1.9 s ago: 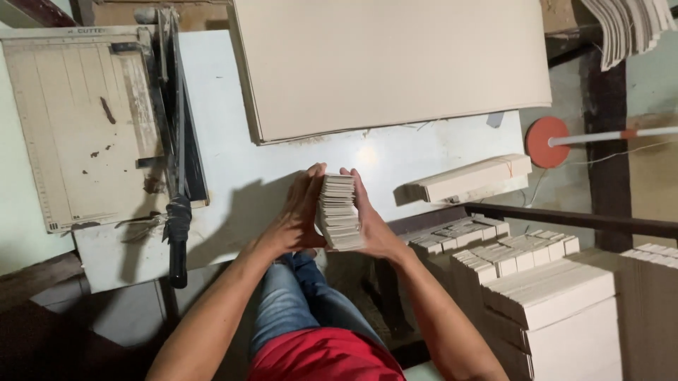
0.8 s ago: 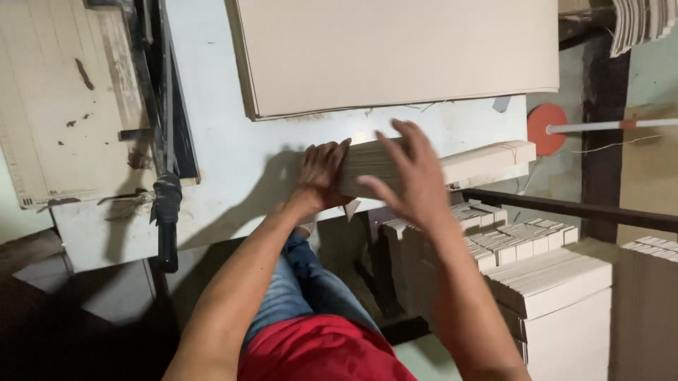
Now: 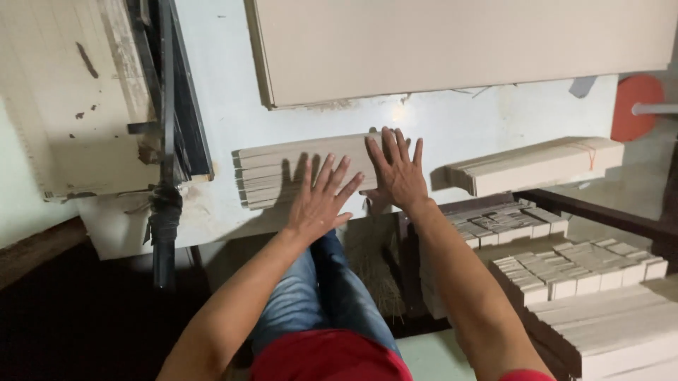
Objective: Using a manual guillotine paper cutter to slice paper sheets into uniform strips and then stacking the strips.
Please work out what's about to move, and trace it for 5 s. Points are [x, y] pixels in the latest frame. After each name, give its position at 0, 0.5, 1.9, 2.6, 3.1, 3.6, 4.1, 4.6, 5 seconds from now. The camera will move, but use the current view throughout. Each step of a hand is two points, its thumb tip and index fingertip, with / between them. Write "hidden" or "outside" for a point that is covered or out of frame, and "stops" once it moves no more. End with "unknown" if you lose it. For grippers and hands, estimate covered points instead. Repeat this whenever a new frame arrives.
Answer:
stack of cardboard strips: [312, 168] [316, 170] [367, 192] [378, 224] [500, 341] outside outside outside outside
left hand: [348, 211]/[353, 167] [321, 194]/[321, 144] [370, 216]/[335, 145] [415, 274]/[369, 184] outside/[490, 269] outside outside outside outside
right hand: [367, 195]/[367, 137] [354, 195]/[362, 141] [309, 281]/[368, 175] [393, 359]/[435, 301] outside outside outside outside outside

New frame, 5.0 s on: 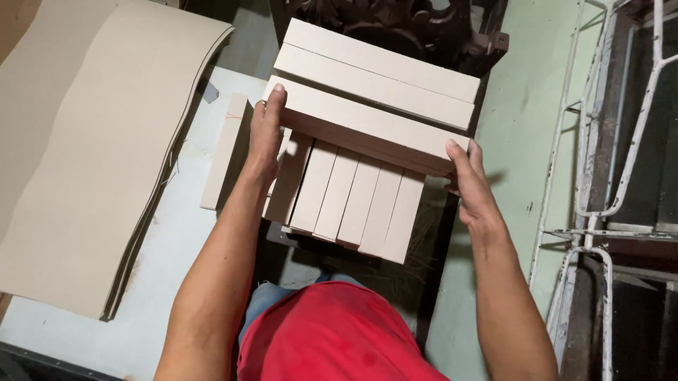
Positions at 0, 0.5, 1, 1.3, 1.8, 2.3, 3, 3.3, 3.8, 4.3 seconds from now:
stack of cardboard strips: [369, 125] [365, 113] [372, 111] [372, 113] [368, 117] [368, 117] [368, 117] hidden hidden hidden
large beige cardboard sheet: [111, 153] [111, 153] [111, 153] [111, 153] [111, 153] [111, 153] [111, 153] [111, 153] [111, 153] [101, 139]
left hand: [282, 87]/[276, 100] [284, 77]/[276, 86] [269, 63]/[271, 69] [275, 63]/[281, 75] [240, 83]/[253, 87] [244, 310]/[233, 292] outside outside [97, 299]/[99, 304] [100, 303]/[106, 304]
right hand: [453, 143]/[469, 139] [444, 133]/[470, 140] [467, 139]/[473, 141] [458, 145]/[468, 142] [464, 175]/[458, 183] [370, 293]/[373, 293] [283, 315]/[297, 304] [229, 300]/[246, 283] [83, 248]/[120, 236] [81, 240]/[116, 237]

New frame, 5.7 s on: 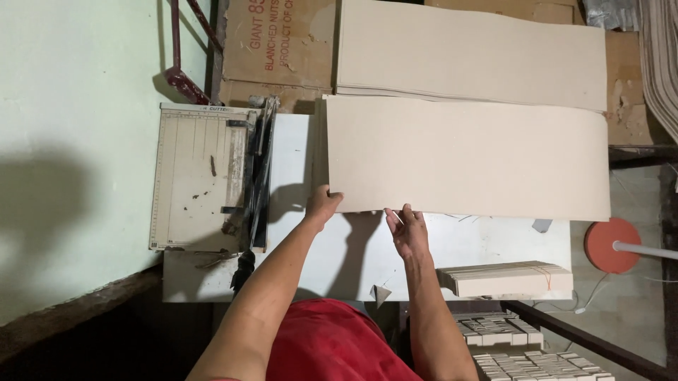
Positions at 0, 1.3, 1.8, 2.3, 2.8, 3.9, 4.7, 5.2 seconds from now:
large beige cardboard sheet: [466, 159] [429, 215] [393, 204] [382, 182] [354, 174] [344, 171] [411, 183] [393, 190]
narrow cardboard strip: hidden hidden hidden hidden hidden [251, 179] [177, 162] [176, 162]
left hand: [340, 197]/[332, 196] [180, 291]/[185, 275] [189, 267]/[193, 255] [239, 207]/[240, 177] [250, 216]/[252, 175] [273, 203]/[278, 200] [198, 218]/[205, 210] [217, 213]/[218, 203]
right hand: [406, 204]/[407, 211] [373, 252]/[379, 262] [337, 247]/[333, 261] [333, 232]/[328, 237] [328, 229]/[323, 238] [251, 231]/[258, 228] [342, 223]/[352, 241] [332, 240]/[335, 250]

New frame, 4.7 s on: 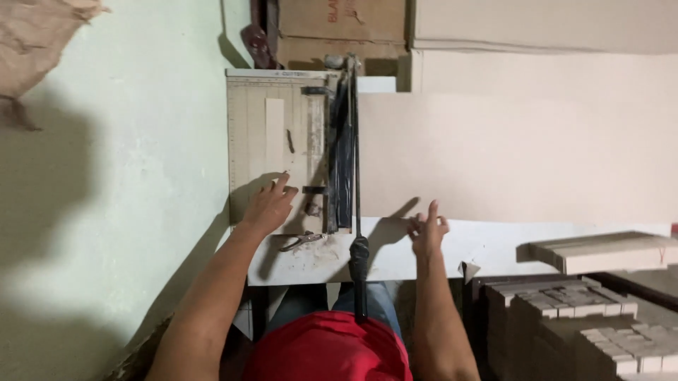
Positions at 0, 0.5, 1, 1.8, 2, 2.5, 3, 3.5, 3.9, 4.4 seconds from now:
large beige cardboard sheet: [524, 157] [510, 166] [497, 150] [506, 152] [515, 157] [502, 165] [500, 159] [510, 158] stops
narrow cardboard strip: hidden hidden hidden [343, 153] [332, 174] [277, 154] [275, 136] stops
narrow cardboard strip: hidden hidden hidden hidden hidden hidden hidden [344, 147] [345, 148] [334, 169]
left hand: [288, 206]/[293, 195] [308, 199]/[304, 187] [345, 209]/[337, 165] [352, 203]/[346, 196] [336, 227]/[330, 227] [289, 215]/[293, 210] [340, 207]/[339, 164] [338, 207]/[339, 162] [338, 207]/[339, 163] [339, 229]/[331, 232]
right hand: [434, 202]/[438, 219] [426, 222]/[427, 231] [392, 214]/[392, 229] [365, 253]/[374, 233] [428, 215]/[435, 224] [410, 221]/[411, 226] [378, 230]/[381, 229] [347, 269]/[364, 240] [347, 269]/[361, 240] [414, 223]/[423, 227]

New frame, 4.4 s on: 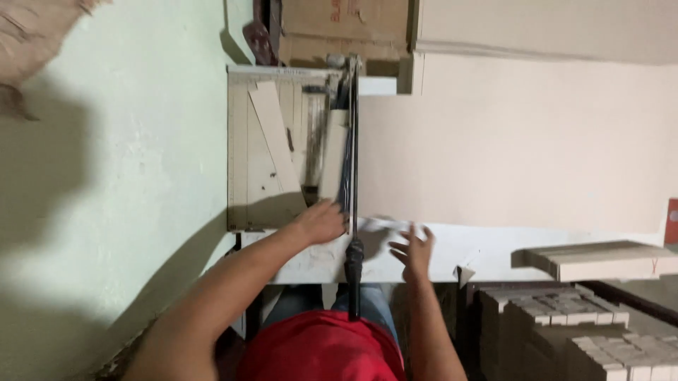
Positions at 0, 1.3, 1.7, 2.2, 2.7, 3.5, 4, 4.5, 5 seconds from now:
large beige cardboard sheet: [514, 161] [488, 161] [498, 161] [498, 161] [498, 161] [483, 156] [488, 155] [488, 155] [476, 171]
narrow cardboard strip: [334, 164] [276, 127] [276, 127] [276, 127] [276, 127] [276, 127] [276, 127] hidden hidden
narrow cardboard strip: hidden hidden [340, 142] [344, 151] [341, 166] [282, 138] stops
narrow cardboard strip: hidden hidden hidden hidden hidden hidden [343, 146] [338, 161] [285, 144]
left hand: [337, 224]/[329, 227] [337, 201]/[340, 155] [336, 201]/[341, 154] [336, 201]/[340, 155] [343, 222]/[336, 228] [339, 202]/[339, 155] [336, 200]/[339, 155] [338, 198]/[327, 206] [308, 189]/[315, 170]
right hand: [412, 221]/[421, 225] [371, 231]/[375, 240] [342, 268]/[357, 235] [342, 267]/[358, 238] [400, 235]/[410, 233] [409, 213]/[407, 222] [343, 266]/[358, 235] [392, 232]/[401, 227] [413, 228]/[417, 235]

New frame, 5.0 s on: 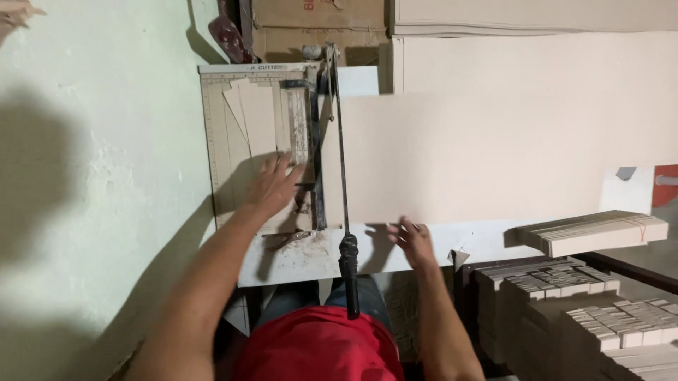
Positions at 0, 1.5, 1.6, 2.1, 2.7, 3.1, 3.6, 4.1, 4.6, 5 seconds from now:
large beige cardboard sheet: [464, 157] [477, 146] [477, 146] [476, 167] [453, 149] [450, 150] [463, 150] [463, 150] [471, 167] [448, 152]
narrow cardboard strip: hidden [339, 145] [335, 155] [276, 155] [268, 143] stops
narrow cardboard strip: hidden hidden hidden hidden hidden hidden [328, 146] [330, 153] [270, 157] [268, 147]
left hand: [296, 189]/[301, 168] [340, 196]/[341, 181] [335, 210]/[326, 205] [279, 197]/[289, 191] [329, 181]/[323, 147] [326, 196]/[322, 151] [327, 195]/[324, 150] [344, 194]/[338, 176] [279, 197]/[288, 190] [333, 199]/[322, 159]
right hand: [406, 218]/[410, 224] [344, 256]/[368, 224] [374, 228]/[381, 219] [421, 218]/[418, 226] [403, 215]/[400, 223] [369, 231]/[374, 227] [339, 263]/[352, 231] [352, 261]/[370, 231] [426, 219]/[426, 229] [397, 208]/[396, 214]

